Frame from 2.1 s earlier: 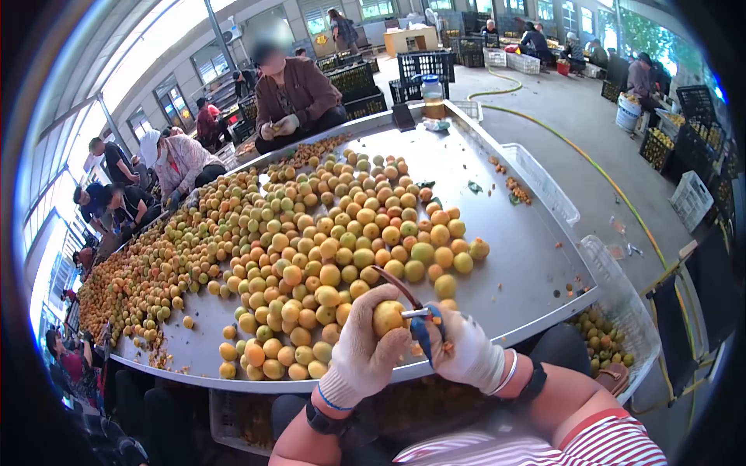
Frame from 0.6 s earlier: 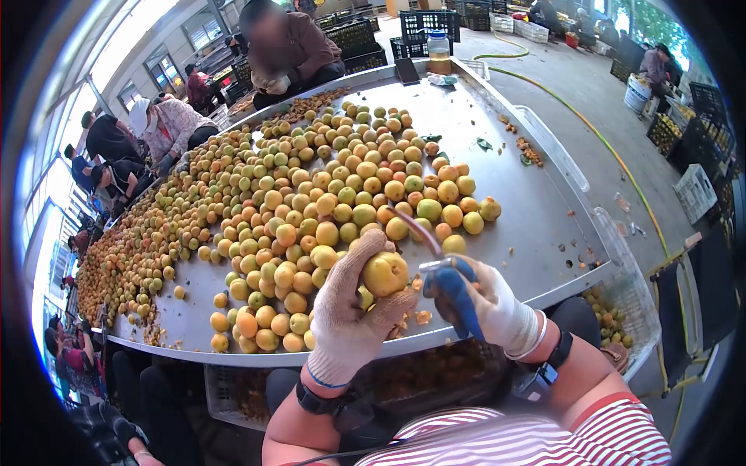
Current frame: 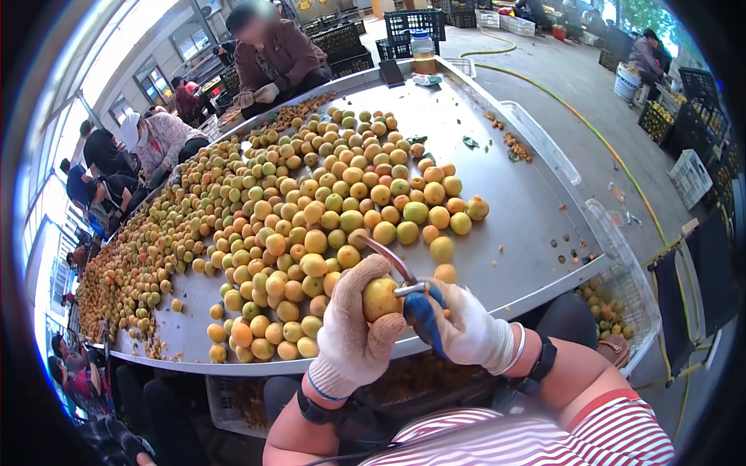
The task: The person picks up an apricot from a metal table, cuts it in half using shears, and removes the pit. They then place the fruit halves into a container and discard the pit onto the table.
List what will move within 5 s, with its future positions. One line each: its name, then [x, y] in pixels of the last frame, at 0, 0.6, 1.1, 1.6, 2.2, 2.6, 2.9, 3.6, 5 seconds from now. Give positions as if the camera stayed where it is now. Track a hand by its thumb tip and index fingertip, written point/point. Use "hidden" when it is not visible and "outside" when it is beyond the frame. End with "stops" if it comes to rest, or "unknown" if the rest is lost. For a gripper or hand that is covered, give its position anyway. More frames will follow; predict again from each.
red-handled curved pitting knife: [416, 289] [437, 233] [425, 261] [432, 250] [412, 325] [402, 326] [393, 322] [402, 306] [434, 297]
yellow apricot: [381, 299] [381, 280] [366, 301] [368, 316] [360, 312] [343, 308] [343, 296] [369, 285] [409, 315]
left hand: [406, 321]/[375, 265] [388, 285]/[381, 252] [340, 310]/[386, 263] [366, 355]/[386, 279] [389, 341]/[361, 274] [359, 341]/[340, 263] [285, 306]/[375, 254] [360, 294]/[372, 262] [373, 291]/[404, 298]
right hand: [414, 300]/[406, 302] [440, 231]/[434, 256] [423, 275]/[420, 274] [429, 267]/[433, 254] [422, 340]/[417, 328] [411, 337]/[408, 312] [396, 333]/[396, 309] [402, 319]/[398, 303] [405, 310]/[417, 285]

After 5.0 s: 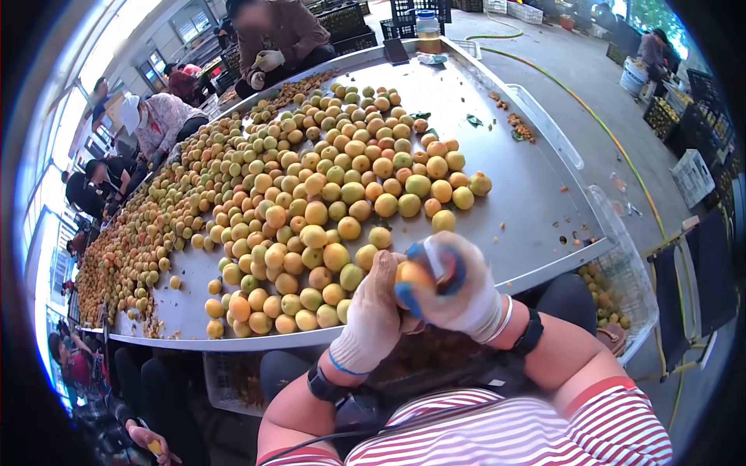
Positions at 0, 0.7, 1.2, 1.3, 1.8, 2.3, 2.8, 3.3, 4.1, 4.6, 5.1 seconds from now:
red-handled curved pitting knife: [438, 262] [542, 235] [575, 249] [560, 242] [529, 212] [508, 205] [498, 207] [535, 179] [531, 165] [479, 168] [436, 236]
yellow apricot: [411, 282] [409, 289] [440, 298] [442, 292] [447, 277] hidden hidden hidden hidden hidden hidden
greenish-yellow apricot: [386, 205] [386, 205] [386, 205] [386, 205] [386, 205] [386, 205] [386, 205] [386, 205] [390, 202] [383, 208] [388, 257]
left hand: [375, 256]/[406, 266] [406, 300]/[417, 257] [446, 307]/[445, 266] [445, 307]/[441, 262] [448, 297]/[443, 254] [442, 290]/[442, 248] [445, 284]/[443, 251] [415, 262]/[407, 257] [426, 231]/[410, 215] [398, 220]/[380, 201] [409, 276]/[399, 221]
right hand: [409, 276]/[421, 249] [466, 259]/[470, 273] [504, 234]/[490, 278] [488, 236]/[470, 266] [480, 208]/[473, 243] [460, 209]/[450, 216] [467, 197]/[467, 214] [501, 172]/[492, 187] [502, 156]/[491, 176] [472, 181]/[471, 180] [443, 245]/[428, 260]

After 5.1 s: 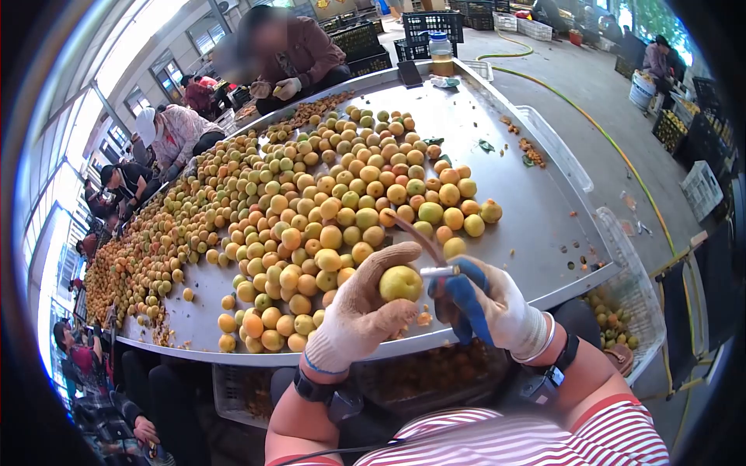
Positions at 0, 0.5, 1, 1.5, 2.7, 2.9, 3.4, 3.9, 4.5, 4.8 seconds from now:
red-handled curved pitting knife: [444, 270] [439, 287] [435, 289] [433, 270] [415, 309] [407, 308] [406, 308] [399, 311] [429, 276] [414, 297]
greenish-yellow apricot: [400, 285] [402, 297] [397, 300] [397, 284] [364, 273] [364, 270] [371, 276] [331, 260] [411, 295] [406, 290]
left hand: [418, 307]/[410, 254] [424, 319]/[408, 279] [421, 319]/[399, 282] [412, 307]/[386, 261] [359, 288]/[368, 244] [331, 269]/[380, 246] [369, 295]/[374, 251] [313, 266]/[347, 239] [407, 298]/[412, 281] [387, 285]/[405, 288]
right hand: [450, 279]/[436, 292] [437, 303]/[425, 296] [431, 305]/[418, 297] [432, 276]/[418, 282] [418, 318]/[411, 301] [412, 319]/[407, 298] [411, 321]/[407, 296] [413, 318]/[406, 306] [413, 291]/[425, 276] [415, 311]/[426, 285]

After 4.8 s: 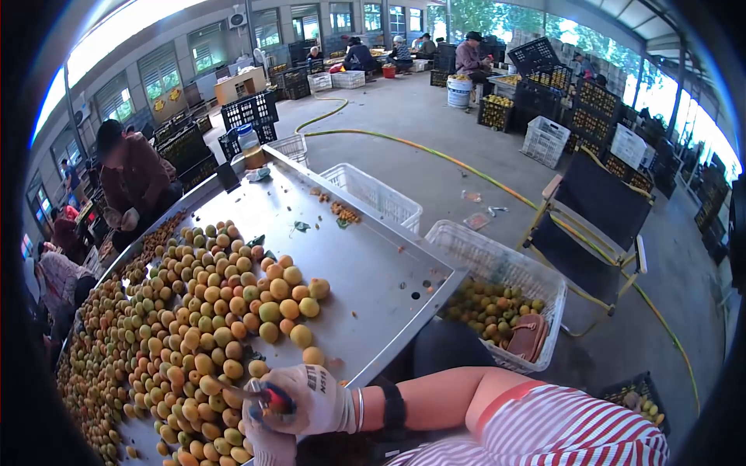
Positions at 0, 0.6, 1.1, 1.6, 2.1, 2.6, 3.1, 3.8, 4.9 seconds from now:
red-handled curved pitting knife: [259, 396] [297, 417] [334, 328] [330, 349] [284, 341] [275, 350] [266, 378] [291, 332] [294, 300]
greenish-yellow apricot: [253, 393] [239, 391] [287, 404] [295, 401] hidden hidden hidden hidden hidden
left hand: [250, 391]/[266, 387] [213, 389]/[235, 366] [286, 406]/[287, 375] [298, 406]/[291, 377] [297, 397]/[298, 381] [319, 404]/[317, 386] [309, 403]/[295, 393] [298, 397]/[284, 369] [275, 386]/[262, 375]
right hand: [266, 406]/[262, 384] [295, 436]/[295, 421] [286, 341]/[305, 373] [274, 361]/[288, 382] [263, 358]/[272, 370] [260, 355]/[272, 368] [261, 391]/[262, 392] [271, 325]/[265, 338] [283, 317]/[289, 319]

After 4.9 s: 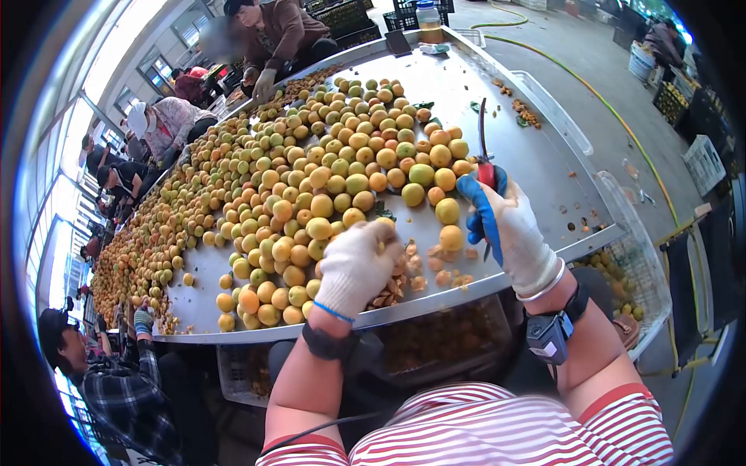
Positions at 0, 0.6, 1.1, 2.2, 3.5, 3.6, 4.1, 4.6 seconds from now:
red-handled curved pitting knife: [485, 163] [483, 148] [418, 205] [420, 250] [404, 263] [400, 265] [393, 271] [401, 259]
golden apricot: [450, 238] [434, 232] [371, 235] [383, 258] [361, 234] [362, 236] [353, 238] [372, 234]
left hand: [404, 252]/[394, 235] [449, 253]/[434, 223] [336, 218]/[376, 210] [398, 273]/[385, 229] [372, 260]/[350, 198] [373, 261]/[347, 200] [352, 259]/[342, 206] [373, 245]/[352, 195]
right hand: [465, 175]/[467, 181] [480, 166]/[481, 163] [427, 213]/[412, 231] [421, 258]/[418, 262] [409, 275]/[400, 262] [405, 279]/[396, 258] [405, 285]/[397, 253] [402, 274]/[399, 255]

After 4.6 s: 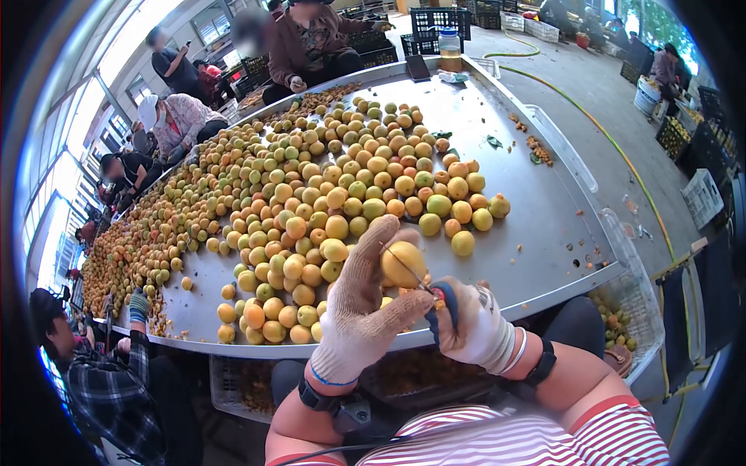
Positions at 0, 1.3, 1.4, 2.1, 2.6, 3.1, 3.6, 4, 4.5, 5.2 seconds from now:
red-handled curved pitting knife: [431, 291] [443, 268] [448, 268] [434, 357] [605, 249] [573, 259] [540, 229] [572, 215] [572, 212] [492, 211]
golden apricot: [402, 264] [426, 286] [431, 288] [399, 276] [468, 315] [470, 312] hidden hidden hidden hidden
orange-yellow apricot: hidden hidden hidden hidden [404, 256] [404, 256] [404, 256] [404, 256] [412, 247] [424, 232]
left hand: [416, 279]/[393, 227] [415, 281]/[424, 274] [418, 281]/[428, 281] [371, 250]/[424, 259] [466, 321]/[479, 286] [467, 323]/[472, 281] [468, 308]/[471, 270] [450, 287]/[444, 268] [448, 257]/[438, 243] [431, 252]/[426, 214]
right hand: [431, 305]/[430, 287] [427, 286]/[431, 267] [427, 289]/[435, 272] [440, 372]/[429, 350] [563, 234]/[536, 284] [516, 250]/[499, 278] [510, 218]/[503, 240] [539, 198]/[531, 231] [542, 196]/[524, 221] [486, 229]/[483, 221]

